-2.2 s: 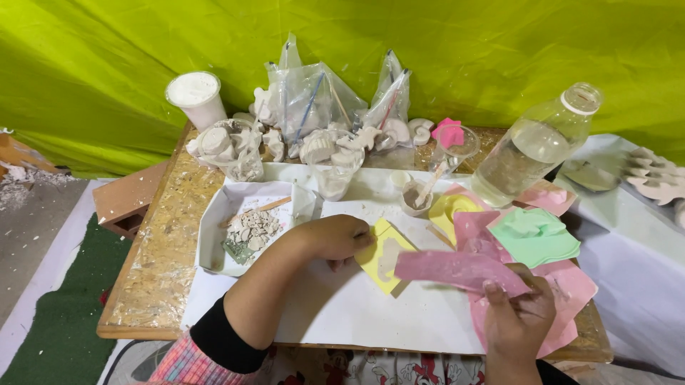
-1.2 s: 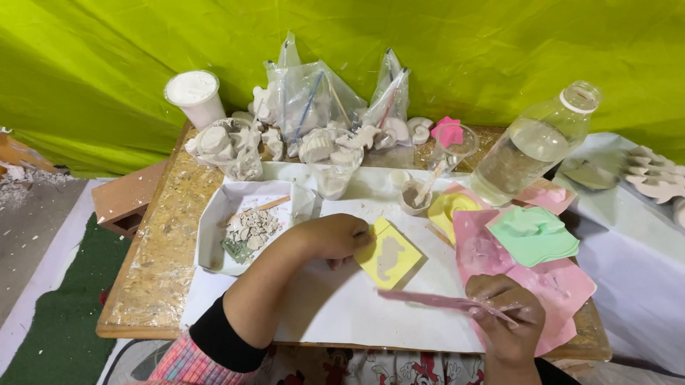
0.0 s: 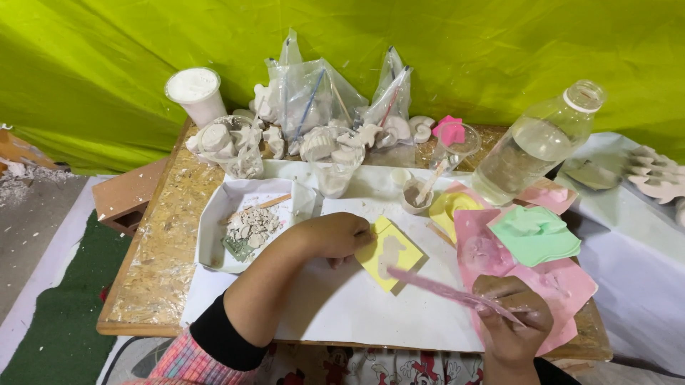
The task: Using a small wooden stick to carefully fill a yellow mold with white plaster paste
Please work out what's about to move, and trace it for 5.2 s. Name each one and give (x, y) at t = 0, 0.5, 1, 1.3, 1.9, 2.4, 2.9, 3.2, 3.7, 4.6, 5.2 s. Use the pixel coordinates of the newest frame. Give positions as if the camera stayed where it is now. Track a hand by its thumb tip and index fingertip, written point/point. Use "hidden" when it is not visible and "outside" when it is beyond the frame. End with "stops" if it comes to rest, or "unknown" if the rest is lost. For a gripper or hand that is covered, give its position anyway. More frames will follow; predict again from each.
flat pink plastic mold sheet: (454, 294) (465, 276) (471, 255) (460, 267) (452, 297) (466, 260) (473, 256) (478, 251) (451, 301) (470, 257) (473, 258)
right hand: (481, 307)/(494, 311) (492, 283)/(497, 282) (494, 286)/(503, 279) (489, 278)/(495, 280) (477, 304)/(489, 307) (496, 279)/(521, 269) (491, 287)/(494, 293) (499, 281)/(516, 276) (472, 302)/(486, 298) (485, 290)/(495, 291) (500, 279)/(515, 276)

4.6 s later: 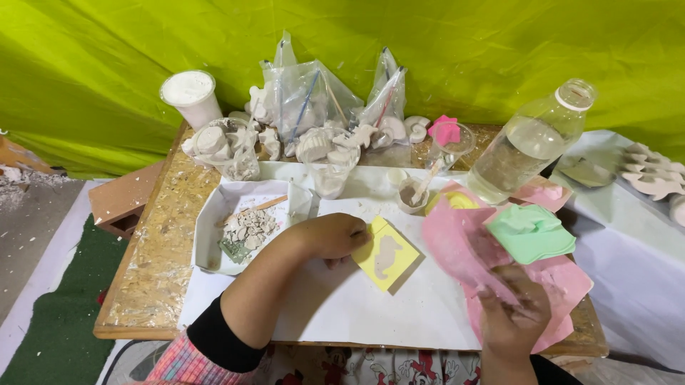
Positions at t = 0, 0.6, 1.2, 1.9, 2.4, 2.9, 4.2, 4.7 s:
flat pink plastic mold sheet: (466, 255) (469, 256) (449, 296) (450, 296) (457, 273) (465, 249) (465, 267) (456, 283)
right hand: (481, 287)/(491, 287) (495, 276)/(511, 272) (471, 302)/(483, 300) (471, 305)/(479, 299) (481, 283)/(489, 294) (483, 278)/(492, 281) (488, 276)/(492, 279) (485, 304)/(498, 300)

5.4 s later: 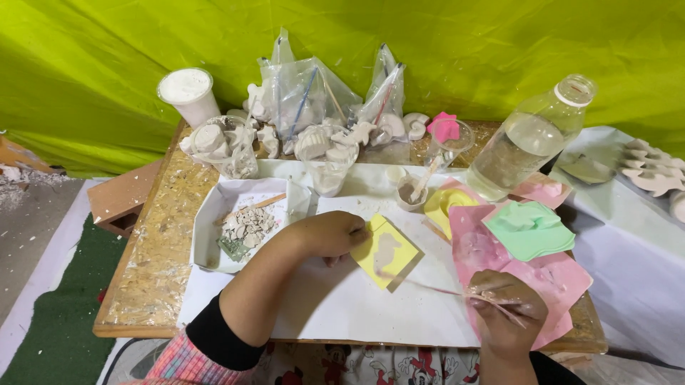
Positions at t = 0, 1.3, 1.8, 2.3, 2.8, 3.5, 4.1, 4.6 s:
flat pink plastic mold sheet: (452, 293) (459, 250) (451, 279) (460, 252) (449, 290) (452, 301) (468, 249) (447, 299)
right hand: (472, 302)/(485, 294) (480, 283)/(497, 269) (477, 285)/(483, 285) (483, 274)/(495, 269) (470, 292)/(483, 288) (476, 305)/(481, 303) (492, 276)/(508, 260) (475, 302)/(487, 299)

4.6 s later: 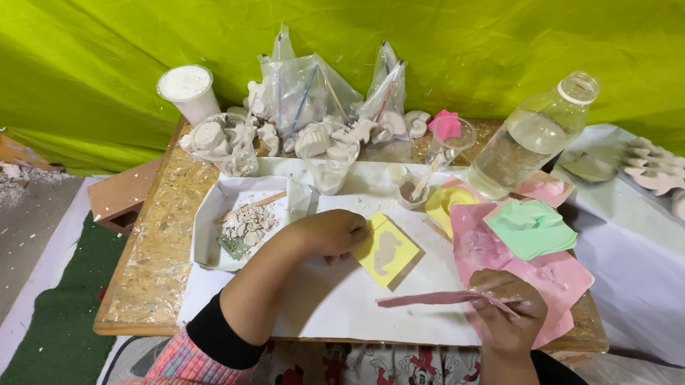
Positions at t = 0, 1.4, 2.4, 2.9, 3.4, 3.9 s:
flat pink plastic mold sheet: (447, 297) (456, 298) (451, 283) (459, 267) (450, 293) (463, 246)
right hand: (476, 301)/(488, 297) (485, 298)/(491, 300) (481, 295)/(496, 290) (484, 280)/(492, 291) (476, 296)/(492, 293) (482, 277)/(484, 273)

